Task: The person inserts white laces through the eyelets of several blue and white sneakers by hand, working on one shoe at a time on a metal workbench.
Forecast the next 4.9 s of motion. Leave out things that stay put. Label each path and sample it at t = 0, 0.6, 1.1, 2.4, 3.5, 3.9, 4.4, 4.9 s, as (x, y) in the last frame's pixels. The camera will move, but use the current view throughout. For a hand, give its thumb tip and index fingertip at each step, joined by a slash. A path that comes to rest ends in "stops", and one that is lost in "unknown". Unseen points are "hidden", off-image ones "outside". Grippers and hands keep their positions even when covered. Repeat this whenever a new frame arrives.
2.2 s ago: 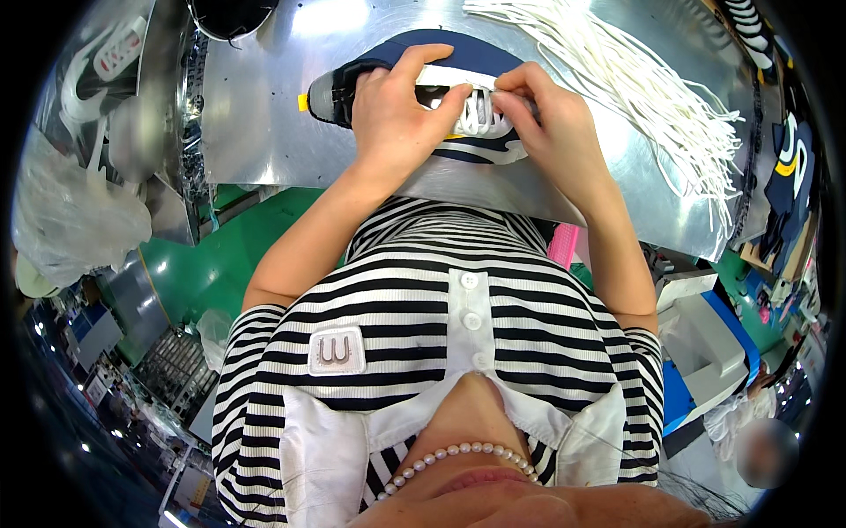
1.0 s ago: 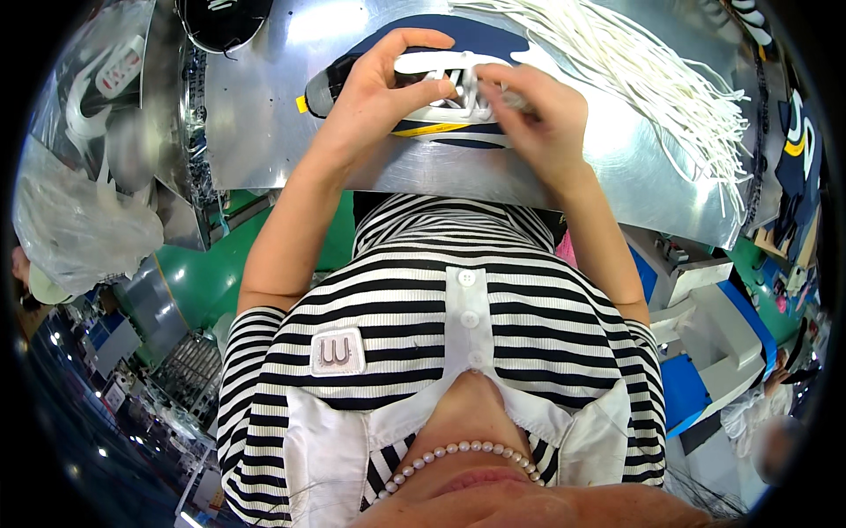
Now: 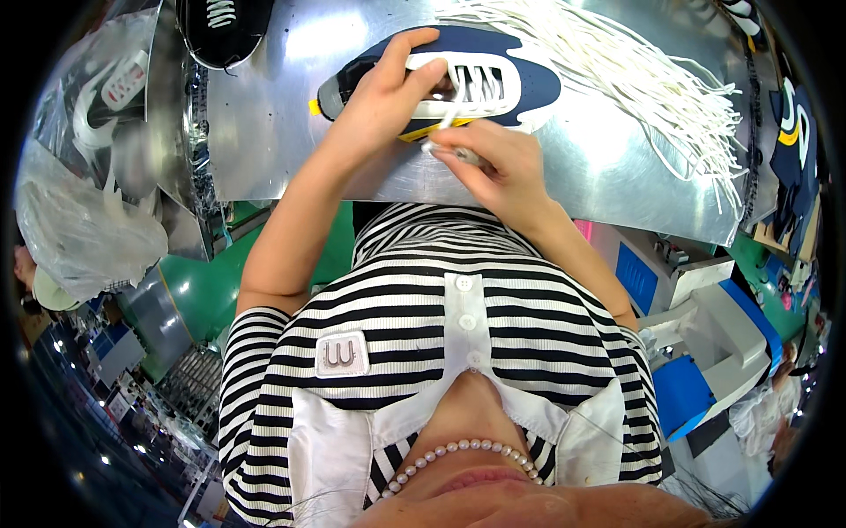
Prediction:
navy and white sneaker upper: (439, 83) (428, 106) (433, 103) (434, 95) (458, 123) (467, 146) (487, 141) (496, 154)
white shoelace: (460, 95) (462, 93) (465, 91) (465, 93) (483, 137) (487, 154) (509, 153) (520, 171)
small lacing hook tool: (468, 156) (504, 117) (483, 135) (483, 124) hidden hidden hidden hidden
left hand: (444, 74)/(437, 44) (447, 129)/(436, 107) (448, 123)/(437, 101) (451, 138)/(453, 113) (410, 162)/(419, 134) (423, 127)/(430, 69) (442, 140)/(471, 115) (447, 162)/(471, 124)
right hand: (446, 159)/(441, 143) (464, 114)/(468, 114) (480, 142)/(491, 135) (478, 131)/(486, 134) (581, 104)/(565, 89) (543, 131)/(522, 112) (553, 157)/(532, 135) (541, 161)/(520, 140)

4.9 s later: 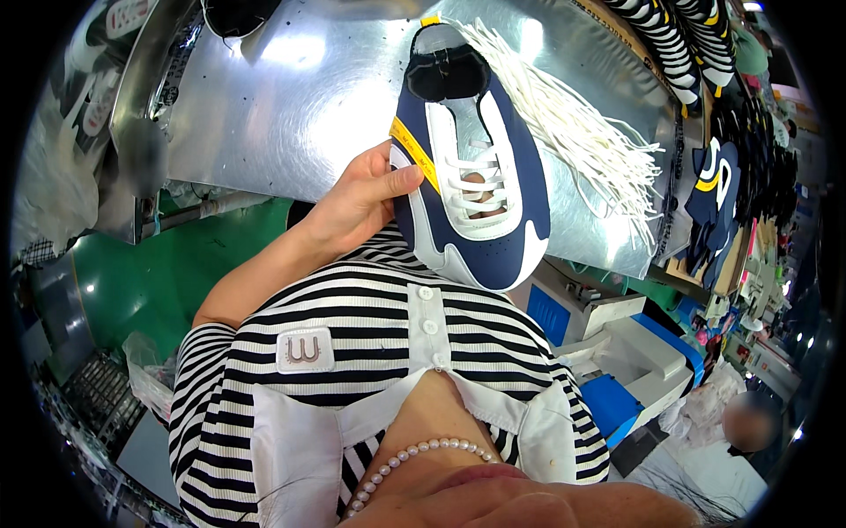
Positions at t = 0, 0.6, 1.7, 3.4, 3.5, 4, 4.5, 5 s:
navy and white sneaker upper: (469, 158) (329, 63) outside stops
navy and white sneaker upper: hidden outside outside (335, 132) (336, 128) (365, 105) (357, 122) (359, 134)
white shoelace: (476, 182) (369, 75) outside stops
white shoelace: hidden hidden hidden (394, 152) (396, 153) (414, 169) (409, 172) (403, 167)
small lacing hook tool: hidden (464, 193) hidden (416, 100) (420, 98) (446, 139) (423, 145) (427, 135)
left hand: (417, 166)/(432, 143) (318, 64)/(332, 47) outside (353, 99)/(345, 129) (363, 92)/(358, 121) (392, 110)/(411, 110) (390, 130)/(395, 127) (401, 140)/(402, 127)
right hand: (484, 184)/(465, 167) (457, 163)/(449, 169) (453, 53)/(457, 48) (398, 95)/(395, 94) (401, 93)/(399, 92) (416, 130)/(412, 131) (415, 155)/(414, 147) (425, 137)/(432, 130)

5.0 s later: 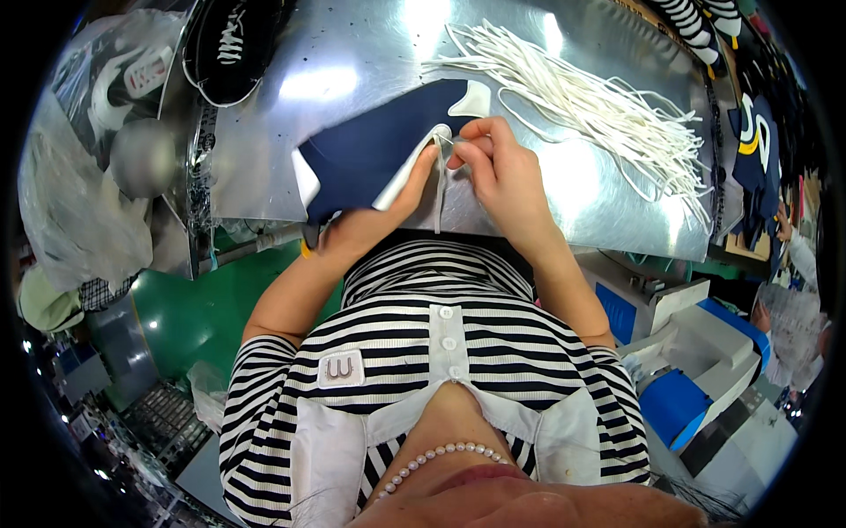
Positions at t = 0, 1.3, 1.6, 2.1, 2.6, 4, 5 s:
navy and white sneaker upper: (390, 152) (385, 98) (320, 72) (411, 140) (413, 135) (401, 135) (410, 124)
white shoelace: (440, 178) (419, 153) (430, 148) (456, 147) (450, 133) (456, 122) (460, 195)
small lacing hook tool: (459, 143) (447, 155) (479, 265) (491, 123) (484, 94) (469, 163) (532, 123)
left hand: (433, 151)/(433, 138) (414, 135)/(399, 119) (350, 48)/(343, 23) (424, 155)/(414, 136) (446, 131)/(425, 131) (418, 165)/(438, 148) (450, 148)/(447, 153)
right hand: (457, 145)/(463, 137) (415, 166)/(418, 167) (466, 272)/(469, 265) (461, 130)/(460, 116) (463, 95)/(468, 81) (461, 163)/(474, 152) (494, 124)/(518, 109)

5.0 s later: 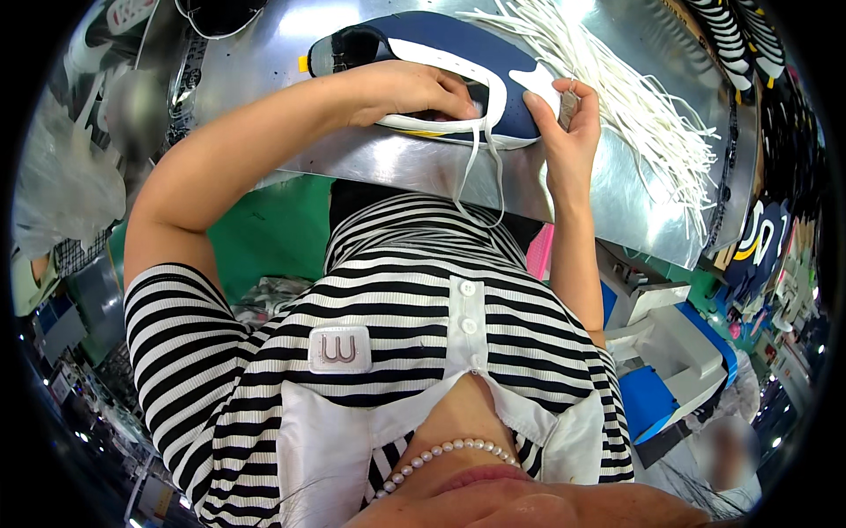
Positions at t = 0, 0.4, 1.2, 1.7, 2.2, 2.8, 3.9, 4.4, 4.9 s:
navy and white sneaker upper: (436, 79) (443, 87) (472, 88) (503, 92) (465, 91) (463, 97) (457, 91) (449, 89) (463, 100)
white shoelace: (476, 165) (471, 175) (370, 39) (517, 141) (497, 132) (497, 150) (494, 142) (422, 39) (505, 128)
small lacing hook tool: (567, 106) (564, 115) (585, 123) (547, 105) (533, 97) (531, 118) hidden hidden (540, 90)
left hand: (475, 113)/(466, 117) (459, 104)/(459, 99) (258, 32)/(263, 23) (520, 82)/(524, 71) (503, 70)/(486, 106) (495, 107)/(482, 111) (491, 107)/(482, 92) unknown
right hand: (528, 97)/(554, 87) (530, 103)/(546, 97) (561, 114)/(572, 106) (523, 101)/(516, 88) (500, 95)/(521, 72) (529, 120)/(531, 113) (510, 77)/(511, 62) (519, 60)/(521, 57) (539, 98)/(536, 83)

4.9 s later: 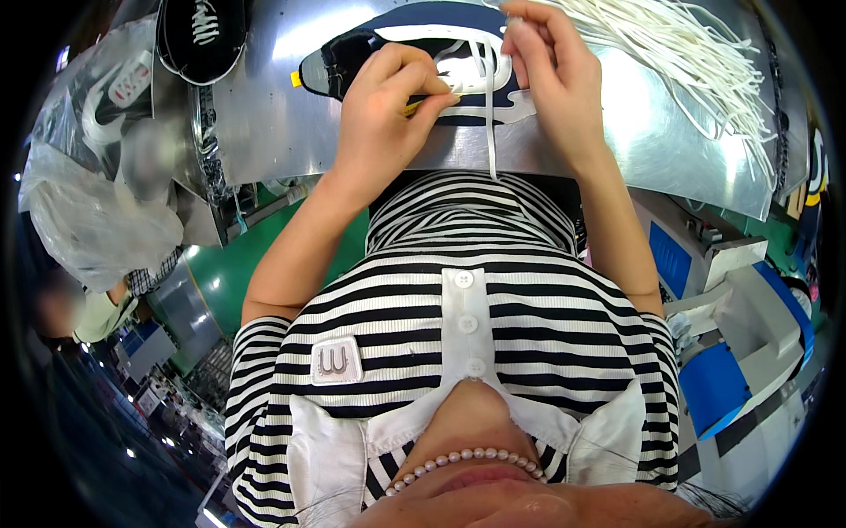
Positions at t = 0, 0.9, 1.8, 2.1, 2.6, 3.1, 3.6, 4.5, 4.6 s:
navy and white sneaker upper: (430, 66) (428, 60) (444, 83) (424, 84) (424, 84) (427, 70) (436, 62) (414, 25) (413, 32)
white shoelace: (488, 82) (476, 102) (497, 86) (471, 103) (472, 104) (476, 155) (484, 86) (478, 70) (473, 73)
small lacing hook tool: (510, 29) hidden hidden (492, 53) (481, 73) (504, 67) (525, 61) (491, 185) (491, 182)
left hand: (447, 98)/(439, 87) (458, 105)/(444, 87) (451, 133)/(440, 113) (444, 81)/(419, 44) (439, 80)/(422, 50) (438, 94)/(437, 58) (425, 57)/(418, 31) (446, 59)/(444, 31) (444, 60)/(442, 35)
right hand: (510, 37)/(504, 23) (473, 106)/(490, 87) outside (455, 62)/(455, 57) (476, 81)/(482, 72) (446, 78)/(457, 55) (507, 61)/(517, 48) (462, 186)/(458, 186) (461, 186)/(457, 181)

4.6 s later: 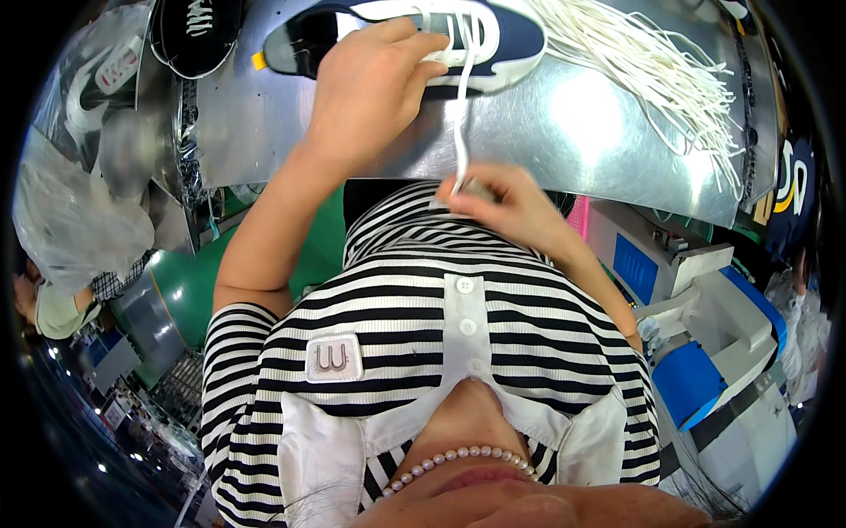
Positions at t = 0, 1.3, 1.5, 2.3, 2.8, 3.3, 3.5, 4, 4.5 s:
navy and white sneaker upper: (410, 42) (424, 60) (426, 70) (421, 87) (425, 89) (439, 88) (418, 94) (392, 97) (391, 98)
white shoelace: (463, 86) (472, 60) (469, 72) (457, 117) (462, 125) (460, 101) (459, 90) (425, 100) (433, 102)
small lacing hook tool: (476, 190) (487, 100) (484, 94) (471, 73) (479, 83) (510, 79) (526, 77) (443, 51) (453, 56)
left hand: (438, 71)/(437, 47) (457, 90)/(436, 71) (456, 105)/(446, 86) (437, 117)/(441, 108) (441, 124)/(447, 114) (448, 133)/(457, 111) (439, 110)/(419, 53) (408, 93)/(384, 42) (415, 86)/(385, 56)
right hand: (447, 193)/(442, 189) (487, 107)/(497, 99) (468, 96)/(485, 84) (460, 95)/(459, 72) (462, 102)/(459, 84) unknown

